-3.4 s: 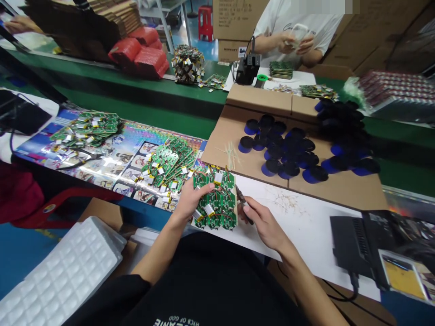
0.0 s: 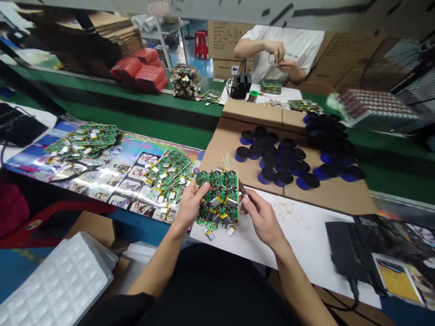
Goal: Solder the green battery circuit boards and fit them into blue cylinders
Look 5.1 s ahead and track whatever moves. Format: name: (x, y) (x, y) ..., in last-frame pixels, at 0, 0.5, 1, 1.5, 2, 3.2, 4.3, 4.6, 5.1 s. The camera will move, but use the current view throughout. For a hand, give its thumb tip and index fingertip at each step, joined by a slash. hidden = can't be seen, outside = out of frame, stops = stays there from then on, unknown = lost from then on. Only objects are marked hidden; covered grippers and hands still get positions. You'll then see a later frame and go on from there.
cutting pliers: (243, 192) (244, 195) (245, 202) (244, 216) (243, 221) (242, 209) (257, 195) (276, 179) (282, 187)
green battery circuit board panel: (217, 196) (217, 199) (220, 202) (219, 198) (214, 193) (208, 190) (224, 200) (239, 194) (240, 187)
left hand: (208, 182)/(209, 182) (210, 186)/(210, 182) (213, 185)/(213, 184) (214, 182)/(213, 181) (205, 178)/(205, 177) (197, 177)/(198, 178) (201, 166)/(197, 159) (180, 162)/(177, 164) (218, 202)/(224, 190)
right hand: (243, 198)/(236, 190) (243, 199)/(238, 191) (246, 204)/(237, 210) (246, 218)/(238, 230) (243, 226)/(234, 217) (246, 213)/(234, 220) (237, 193)/(238, 190) (255, 189)/(255, 185) (257, 189)/(256, 179)

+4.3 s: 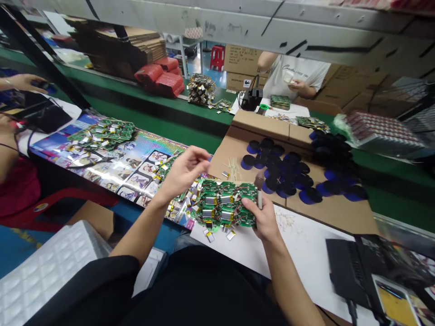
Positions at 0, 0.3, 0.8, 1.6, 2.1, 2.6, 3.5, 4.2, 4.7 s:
cutting pliers: (260, 201) (280, 188) (285, 196) (242, 206) (245, 214) (242, 223) (241, 236) (241, 233) (247, 204)
green battery circuit board panel: (228, 203) (243, 199) (246, 191) (218, 211) (219, 213) (218, 212) (214, 205) (213, 205) (205, 200)
left hand: (212, 167)/(209, 161) (193, 162)/(189, 164) (224, 202)/(229, 193) (218, 198)/(211, 200) (220, 197)/(215, 199) (218, 196)/(214, 196) (213, 189)/(209, 187) (211, 190)/(206, 188) (203, 186)/(200, 185)
right hand: (242, 197)/(242, 195) (259, 195)/(259, 192) (262, 195)/(261, 186) (244, 210)/(239, 216) (246, 216)/(243, 231) (244, 223)/(240, 240) (243, 236)/(237, 247) (244, 237)/(241, 250) (248, 205)/(242, 216)

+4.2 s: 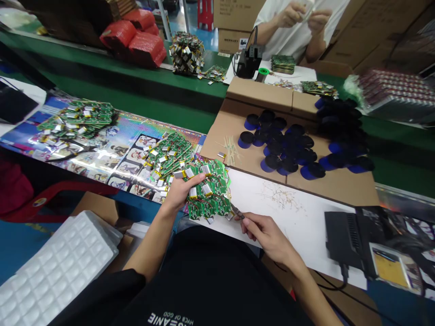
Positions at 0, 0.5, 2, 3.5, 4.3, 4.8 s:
cutting pliers: (239, 215) (244, 185) (228, 183) (236, 156) (250, 176) (247, 183)
green battery circuit board panel: (207, 190) (198, 185) (203, 184) (205, 184) hidden hidden
green battery circuit board panel: hidden hidden (166, 153) (161, 145) (217, 179) (220, 185)
left hand: (205, 174)/(200, 172) (196, 171)/(193, 170) (193, 171)/(191, 163) (148, 137)/(150, 137) (209, 168)/(209, 164) (213, 169)/(213, 167)
right hand: (242, 219)/(240, 231) (246, 187)/(240, 198) (225, 186)/(221, 179) (235, 162)/(228, 160) (247, 182)/(241, 175) (246, 188)/(239, 194)

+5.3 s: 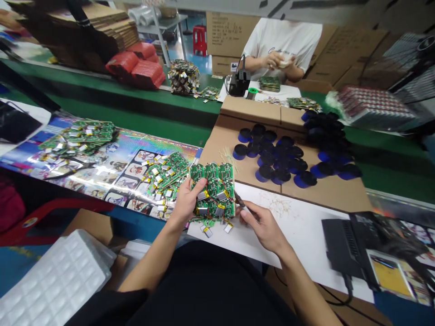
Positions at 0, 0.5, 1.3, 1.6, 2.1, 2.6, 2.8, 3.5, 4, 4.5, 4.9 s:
cutting pliers: (241, 204) (241, 207) (248, 182) (246, 196) (244, 201) (242, 203) (241, 206) (242, 173) (241, 184) (294, 191) (272, 189)
green battery circuit board panel: (213, 190) (216, 192) (194, 207) (206, 176) (205, 174) (205, 177) (205, 179) (199, 193) (218, 201) (248, 183) (230, 184)
left hand: (206, 177)/(206, 177) (209, 175)/(210, 175) (182, 210)/(183, 199) (189, 167)/(193, 156) (193, 165)/(193, 155) (194, 167)/(194, 158) (194, 167)/(195, 161) (192, 192)/(192, 176) (217, 197)/(224, 182) (200, 191)/(199, 187) (207, 174)/(205, 168)
right hand: (240, 209)/(233, 210) (243, 213)/(236, 224) (248, 194)/(235, 188) (244, 205)/(237, 192) (243, 210)/(237, 198) (241, 210)/(236, 199) (240, 214)/(233, 207) (246, 177)/(245, 177) (229, 199)/(233, 191) (261, 187)/(268, 184) (255, 196)/(256, 186)

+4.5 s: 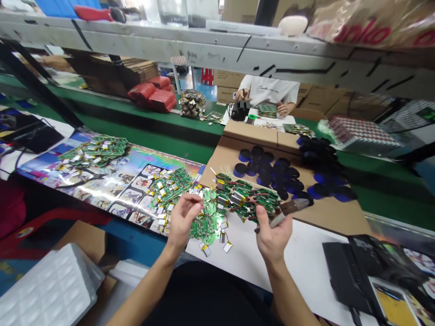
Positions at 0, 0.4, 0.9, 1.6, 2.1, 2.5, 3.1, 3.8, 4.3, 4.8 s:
cutting pliers: (289, 209) (269, 206) (242, 215) (244, 214) (243, 217) (239, 228) (239, 231) (238, 246) (242, 192) (232, 212)
green battery circuit board panel: (247, 199) (231, 200) (217, 222) (217, 214) (219, 215) (213, 209) (216, 213) (212, 209) (205, 203) (202, 210)
left hand: (202, 205)/(202, 201) (210, 190)/(207, 184) (216, 200)/(210, 196) (215, 200)/(212, 185) (218, 198)/(217, 198) (212, 194)/(210, 193) (214, 196)/(214, 195) (210, 192)/(211, 193) (207, 190)/(202, 185) (180, 173)/(176, 168)
right hand: (259, 204)/(266, 201) (253, 212)/(254, 203) (242, 221)/(235, 212) (243, 220)/(239, 228) (243, 219)/(236, 225) (240, 233)/(231, 230) (242, 235)/(236, 247) (244, 253)/(226, 256) (245, 195)/(243, 198) (231, 219)/(226, 216)

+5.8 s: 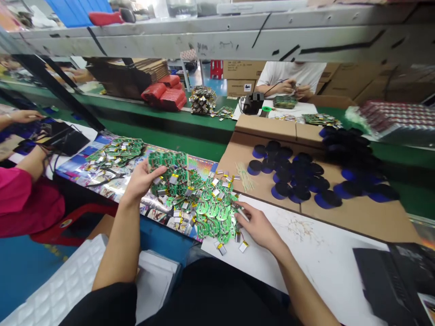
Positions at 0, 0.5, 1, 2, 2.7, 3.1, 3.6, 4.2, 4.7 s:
cutting pliers: (240, 212) (257, 209) (260, 213) (274, 201) (273, 205) (269, 208) (267, 215) (259, 225) (259, 232)
green battery circuit board panel: (168, 174) (228, 208) (228, 204) (215, 198) (237, 206) (236, 208) (237, 213) (234, 210) (230, 205)
left hand: (169, 168)/(162, 166) (224, 197)/(219, 190) (223, 206)/(221, 201) (208, 204)/(209, 196) (228, 197)/(225, 185) (230, 199)/(226, 187) (233, 200)/(229, 194) (230, 196)/(226, 192) (226, 193)/(222, 188)
right hand: (235, 212)/(232, 203) (258, 216)/(249, 209) (261, 221)/(254, 211) (274, 212)/(263, 199) (272, 212)/(264, 197) (267, 213)/(260, 200) (267, 220)/(258, 227) (263, 228)/(256, 244) (260, 237)/(254, 245)

